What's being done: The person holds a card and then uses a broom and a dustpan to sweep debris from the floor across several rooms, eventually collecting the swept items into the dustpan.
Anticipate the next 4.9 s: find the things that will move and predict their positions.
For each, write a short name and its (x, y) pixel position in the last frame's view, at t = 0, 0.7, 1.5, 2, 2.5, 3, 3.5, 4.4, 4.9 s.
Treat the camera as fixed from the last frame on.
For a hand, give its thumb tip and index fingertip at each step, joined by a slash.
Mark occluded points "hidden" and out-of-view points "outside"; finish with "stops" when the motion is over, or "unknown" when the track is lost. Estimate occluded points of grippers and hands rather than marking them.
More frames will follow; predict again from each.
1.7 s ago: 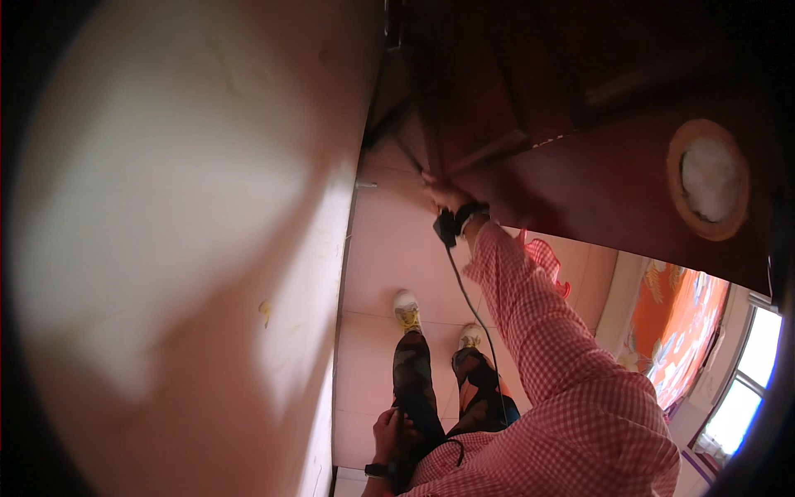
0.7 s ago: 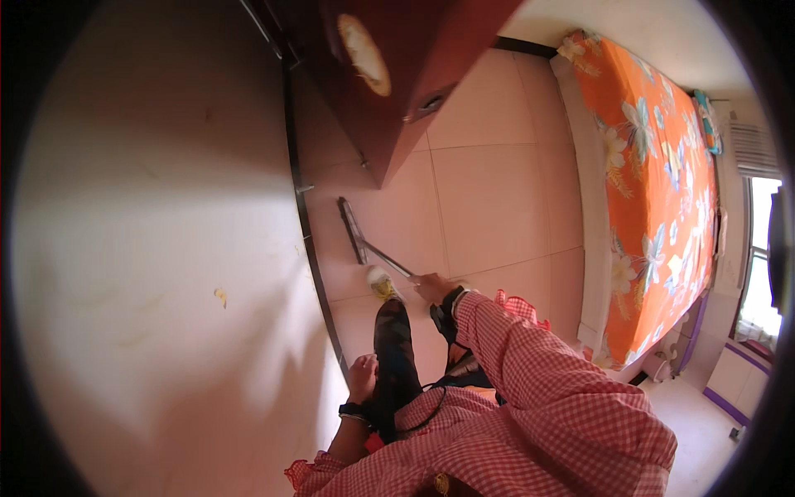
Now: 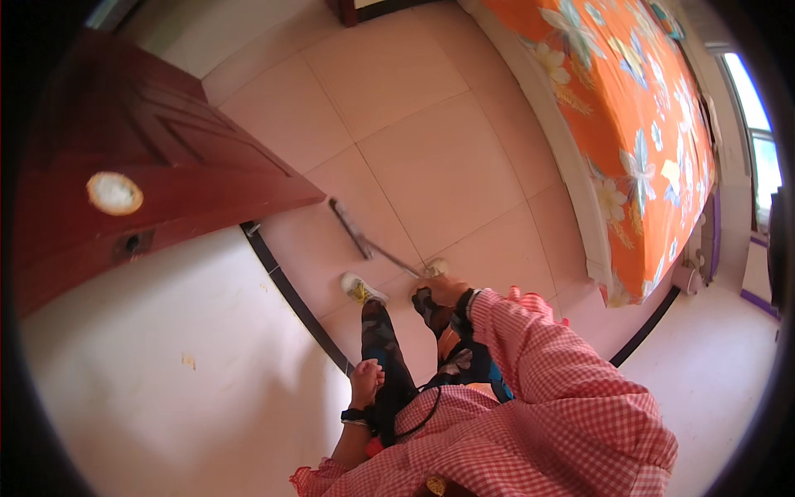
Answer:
broom with metal handle: (379, 250) (488, 243) (504, 259) (514, 270) (458, 240) (438, 163) (440, 215) (573, 255) (549, 205)
left hand: (374, 361)/(378, 363) (386, 340)/(386, 341) (398, 334)/(395, 336) (394, 310)/(394, 312) (356, 274)/(357, 280) (347, 262)/(351, 268) (349, 254)/(352, 262) (365, 235)/(365, 242) (435, 232)/(437, 241)
right hand: (435, 288)/(422, 278) (497, 336)/(502, 312) (473, 298)/(486, 286) (489, 336)/(501, 320) (412, 269)/(429, 263) (424, 244)/(437, 224) (404, 249)/(408, 251) (558, 266)/(561, 271) (526, 238)/(536, 232)

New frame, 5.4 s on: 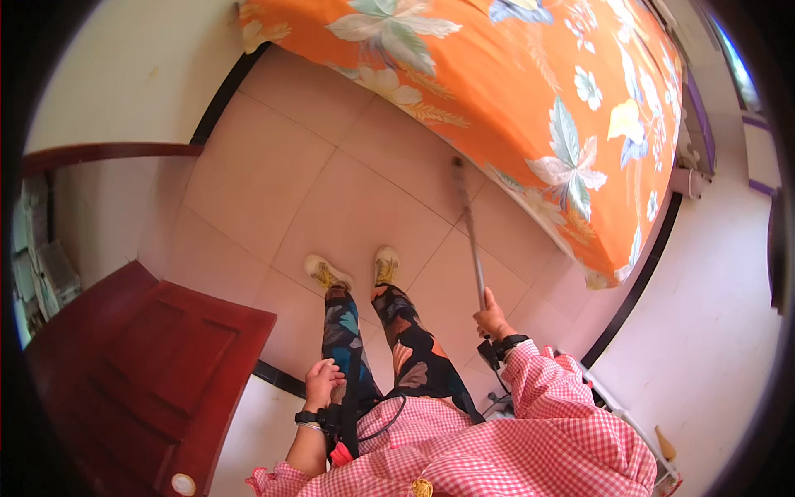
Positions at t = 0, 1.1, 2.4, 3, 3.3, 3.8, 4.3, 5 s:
broom with metal handle: (471, 230) (388, 135) (265, 240) (339, 112) (248, 174) (278, 68) (221, 155) (203, 194)
left hand: (329, 362)/(334, 361) (298, 357)/(307, 357) (296, 355)/(303, 353) (283, 344)/(292, 344) (279, 324)/(287, 324) (279, 286)/(292, 281) (276, 273)/(288, 271) (308, 285)/(317, 282)
right hand: (478, 316)/(485, 289) (414, 189)/(412, 171) (289, 300)/(289, 276) (355, 177)/(353, 166) (285, 218)/(280, 197) (315, 99)/(313, 98) (265, 161)/(260, 153) (233, 203)/(228, 197)

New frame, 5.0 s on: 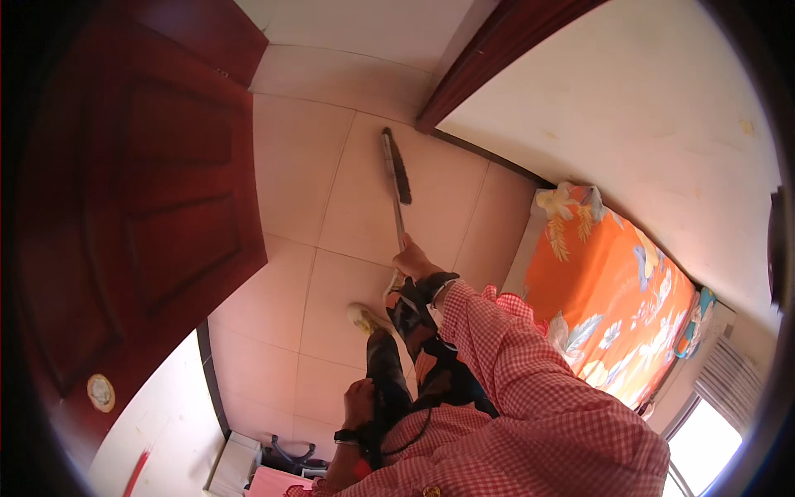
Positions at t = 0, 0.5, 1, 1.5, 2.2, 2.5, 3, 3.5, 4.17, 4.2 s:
broom with metal handle: (396, 203) (379, 227) (363, 278) (382, 151) (389, 180) (345, 177) (296, 229) (295, 185) (270, 175) (280, 159)
dark red paneled wooden door: (130, 205) (130, 205) (130, 205) (130, 205) (130, 205) (130, 205) (130, 205) (104, 264) (111, 263) (112, 260)
left hand: (372, 385)/(372, 383) (374, 381)/(380, 382) (381, 391)/(383, 388) (386, 383)/(391, 385) (376, 375)/(380, 372) (355, 350)/(361, 346) (140, 417)/(146, 400) (116, 387)/(116, 380) (112, 373)/(105, 372) (113, 374)/(106, 373)
right hand: (401, 261)/(400, 239) (449, 302)/(441, 275) (415, 280)/(414, 281) (436, 183)/(430, 173) (447, 194)/(438, 189) (404, 213)/(399, 195) (338, 226)/(337, 223) (351, 202)/(346, 193) (324, 169)/(318, 168) (332, 158)/(323, 158)

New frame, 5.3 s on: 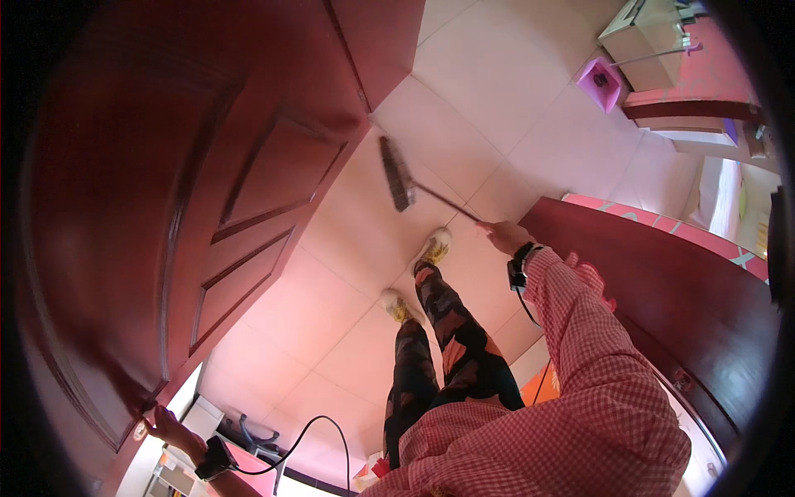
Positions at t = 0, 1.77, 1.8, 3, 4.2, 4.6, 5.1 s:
broom with metal handle: (432, 194) (517, 187) (513, 190) (521, 193) (568, 120) (575, 111) (606, 125)
dark red paneled wooden door: (193, 217) (281, 213) stops
left hand: (158, 413)/(144, 415) (358, 312)/(345, 299) (358, 309)/(345, 297) (404, 256)/(395, 249) (425, 120)/(418, 121) (492, 63)/(484, 67) (567, 49)/(560, 52)
right hand: (491, 234)/(482, 223) (535, 252)/(529, 245) (528, 256)/(523, 246) (540, 241)/(531, 238) (574, 190)/(578, 185) (574, 177)/(568, 182) (584, 190)/(580, 191)

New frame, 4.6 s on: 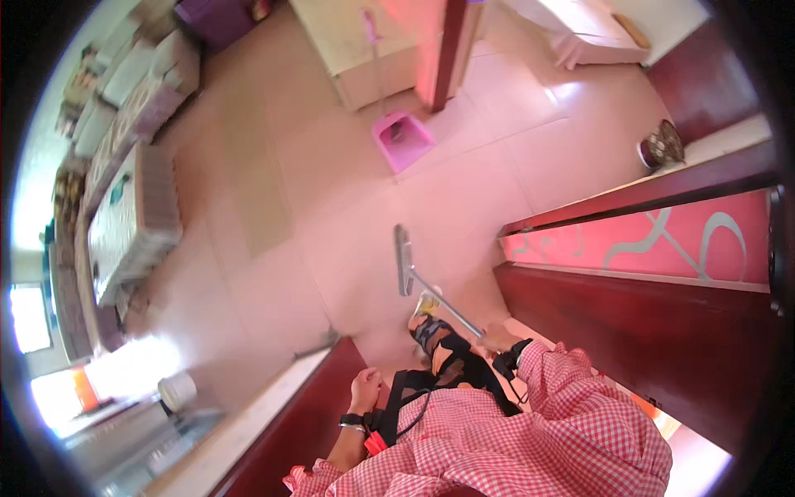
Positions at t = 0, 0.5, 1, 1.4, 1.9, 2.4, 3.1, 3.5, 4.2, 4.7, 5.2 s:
broom with metal handle: (427, 288) (448, 252) (449, 291) (442, 361) (491, 385) (448, 302) (441, 296) (459, 272) (439, 253) (415, 210) (444, 255)
left hand: (377, 374)/(377, 371) (370, 290)/(370, 287) (337, 187)/(337, 188) (355, 203)/(354, 204) (318, 231)/(313, 234) (341, 253)/(339, 255) (310, 236)/(309, 239) (296, 210)/(296, 214) (298, 208)/(299, 213) (291, 207)/(291, 213) (290, 203)/(291, 208)
right hand: (478, 343)/(480, 341) (492, 340)/(491, 335) (386, 348)/(381, 354) (378, 369)/(383, 372) (455, 378)/(463, 383) (387, 321)/(407, 319) (392, 314)/(408, 317) (401, 287)/(418, 291) (378, 287)/(398, 287) (365, 219)/(383, 227) (397, 265)/(416, 269)

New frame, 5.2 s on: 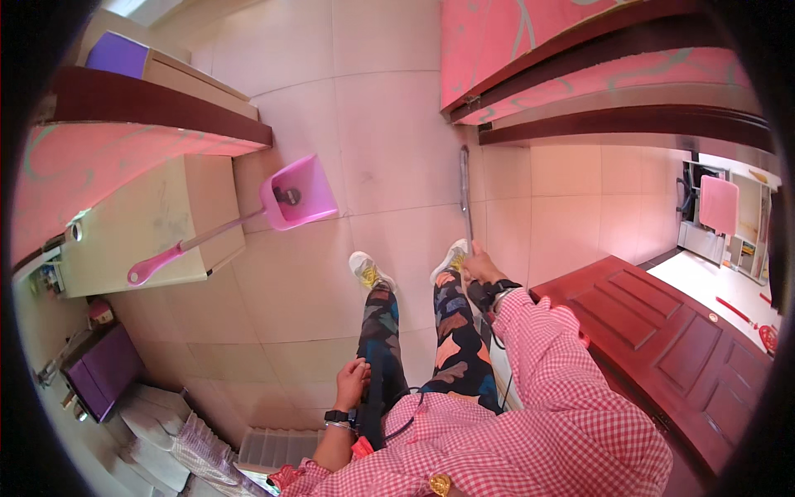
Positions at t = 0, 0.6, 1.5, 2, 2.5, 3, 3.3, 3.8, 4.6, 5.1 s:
broom with metal handle: (467, 207) (415, 152) (428, 30) (384, 111) (346, 17) (361, 117) (372, 61) (362, 125) (322, 91) (277, 163)
pink long-handled dustpan: (293, 196) (293, 196) (293, 196) (293, 196) (293, 196) (293, 196) (293, 196) (288, 207) (322, 276) (338, 278)
left hand: (364, 364)/(367, 360) (352, 350)/(354, 346) (392, 276)/(397, 275) (388, 264)/(393, 264) (406, 285)/(411, 283) (229, 293)/(203, 278) (162, 299)/(132, 261) (189, 324)/(186, 323) (301, 438)/(303, 440) (337, 439)/(333, 439)
right hand: (461, 266)/(468, 243) (433, 227)/(441, 197) (448, 70)/(446, 65) (460, 166)/(447, 142) (377, 46)/(373, 40) (452, 125)/(428, 121) (448, 96)/(429, 84) (451, 141)/(428, 134) (399, 75)/(379, 78) (356, 123)/(335, 128)

